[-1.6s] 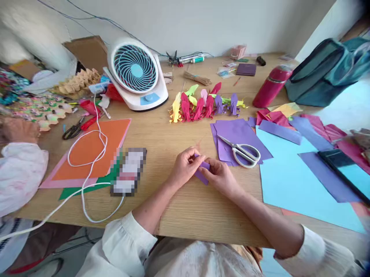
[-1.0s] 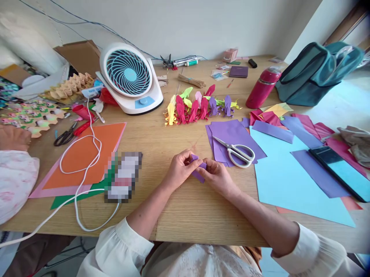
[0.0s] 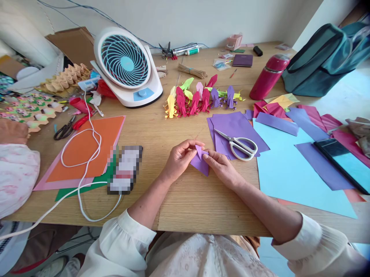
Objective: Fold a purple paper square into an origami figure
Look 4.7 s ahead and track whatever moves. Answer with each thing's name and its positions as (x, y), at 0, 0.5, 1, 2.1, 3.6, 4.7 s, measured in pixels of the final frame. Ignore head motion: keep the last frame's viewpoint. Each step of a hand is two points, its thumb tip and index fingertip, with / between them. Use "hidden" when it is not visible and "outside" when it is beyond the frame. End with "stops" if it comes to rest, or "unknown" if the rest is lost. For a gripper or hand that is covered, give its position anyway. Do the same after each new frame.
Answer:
left hand: (199, 150)/(204, 148) (197, 151)/(202, 145) (197, 150)/(202, 150) (203, 155)/(202, 147) (203, 158)/(199, 158) (198, 152)/(199, 153)
right hand: (202, 154)/(202, 163) (203, 153)/(201, 163) (202, 154)/(201, 164) (204, 154)/(196, 157) (205, 155)/(197, 155) (206, 152)/(199, 153)

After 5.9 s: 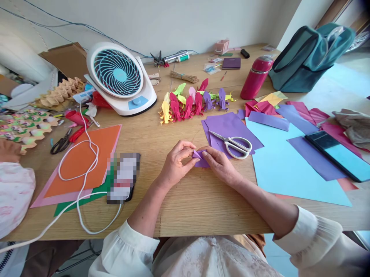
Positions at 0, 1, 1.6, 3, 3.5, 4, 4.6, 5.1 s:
left hand: (197, 157)/(199, 155) (195, 157)/(196, 158) (196, 155)/(196, 158) (193, 159)/(192, 162) (194, 158)/(193, 161) (196, 157)/(196, 147) (198, 155)/(199, 152) (204, 162)/(199, 155)
right hand: (201, 152)/(195, 158) (198, 154)/(191, 157) (198, 153)/(191, 156) (193, 166)/(195, 165) (194, 164)/(196, 164) (194, 163)/(196, 165) (197, 160)/(198, 161) (197, 163)/(198, 166)

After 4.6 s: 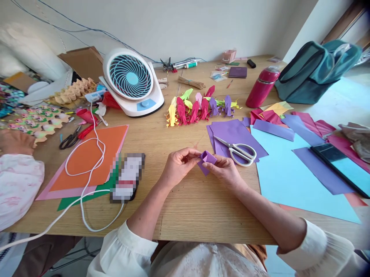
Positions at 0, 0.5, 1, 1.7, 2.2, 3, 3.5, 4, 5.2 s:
left hand: (204, 159)/(204, 156) (209, 166)/(204, 159) (209, 164)/(205, 162) (206, 162)/(204, 163) (207, 163)/(202, 165) (206, 162)/(200, 166) (206, 160)/(199, 166) (205, 159)/(199, 164) (207, 162)/(204, 166)
right hand: (202, 163)/(202, 165) (202, 167)/(202, 169) (202, 169)/(204, 170) (202, 167)/(200, 168) (201, 168)/(201, 172) (199, 170)/(200, 171) (198, 169)/(203, 173) (198, 167)/(204, 174) (202, 167)/(203, 171)

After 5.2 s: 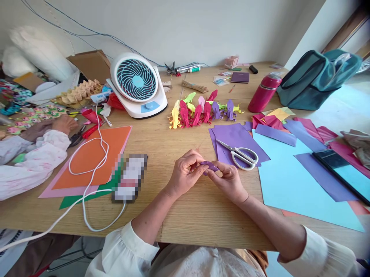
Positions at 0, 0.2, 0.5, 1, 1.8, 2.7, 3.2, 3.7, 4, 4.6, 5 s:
folded purple origami paper: (209, 167) (208, 166) (207, 166) (204, 169) (204, 170) (206, 167) (204, 169) (205, 168) (207, 167) (204, 162) (204, 161)
left hand: (210, 165)/(207, 169) (208, 162)/(204, 167) (205, 159)/(200, 168) (209, 166)/(203, 169) (210, 162)/(205, 168) (207, 162)/(201, 166) (202, 157)/(201, 164) (203, 157)/(198, 163) (203, 156)/(202, 161) (206, 159)/(201, 162) (207, 161)/(204, 163)

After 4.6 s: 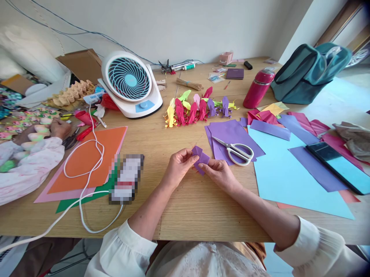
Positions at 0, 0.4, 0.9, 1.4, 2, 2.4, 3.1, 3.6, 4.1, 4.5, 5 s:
left hand: (201, 156)/(197, 160) (202, 159)/(199, 161) (197, 158)/(199, 152) (200, 156)/(195, 158) (200, 158)/(192, 157) (196, 155)/(193, 160) (198, 155)/(193, 159) (201, 159)/(193, 164) (198, 157)/(197, 158) (191, 158)/(190, 142) (196, 160)/(205, 149)
right hand: (198, 166)/(196, 171) (198, 167)/(197, 171) (205, 164)/(198, 162) (203, 158)/(208, 162) (200, 162)/(202, 164) (200, 162)/(205, 167) (198, 166)/(210, 174) (204, 163)/(203, 156) (201, 164)/(204, 159) (203, 160)/(201, 154) (206, 159)/(203, 153)

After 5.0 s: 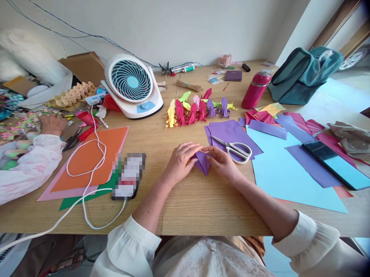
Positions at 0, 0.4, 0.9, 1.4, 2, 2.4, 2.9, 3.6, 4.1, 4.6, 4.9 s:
folded purple origami paper: (202, 162) (205, 162) (203, 158) (201, 156) (198, 155) (202, 156) (198, 157) (196, 173) (193, 180) (195, 182) (196, 179)
left hand: (196, 158)/(205, 147) (201, 162)/(205, 152) (199, 156)/(200, 154) (192, 153)/(199, 147) (196, 152)/(196, 157) (197, 150)/(196, 145) (197, 152)/(196, 157) (202, 163)/(207, 160) (201, 171)/(207, 170) (197, 176)/(210, 175) (209, 175)/(211, 173)
right hand: (206, 157)/(203, 151) (207, 153)/(203, 153) (205, 154)/(202, 149) (202, 159)/(203, 148) (202, 163)/(200, 157) (203, 158)/(210, 162) (200, 167)/(208, 169) (213, 159)/(202, 153) (211, 170)/(204, 172) (211, 173)/(207, 174) (209, 170)/(210, 171)

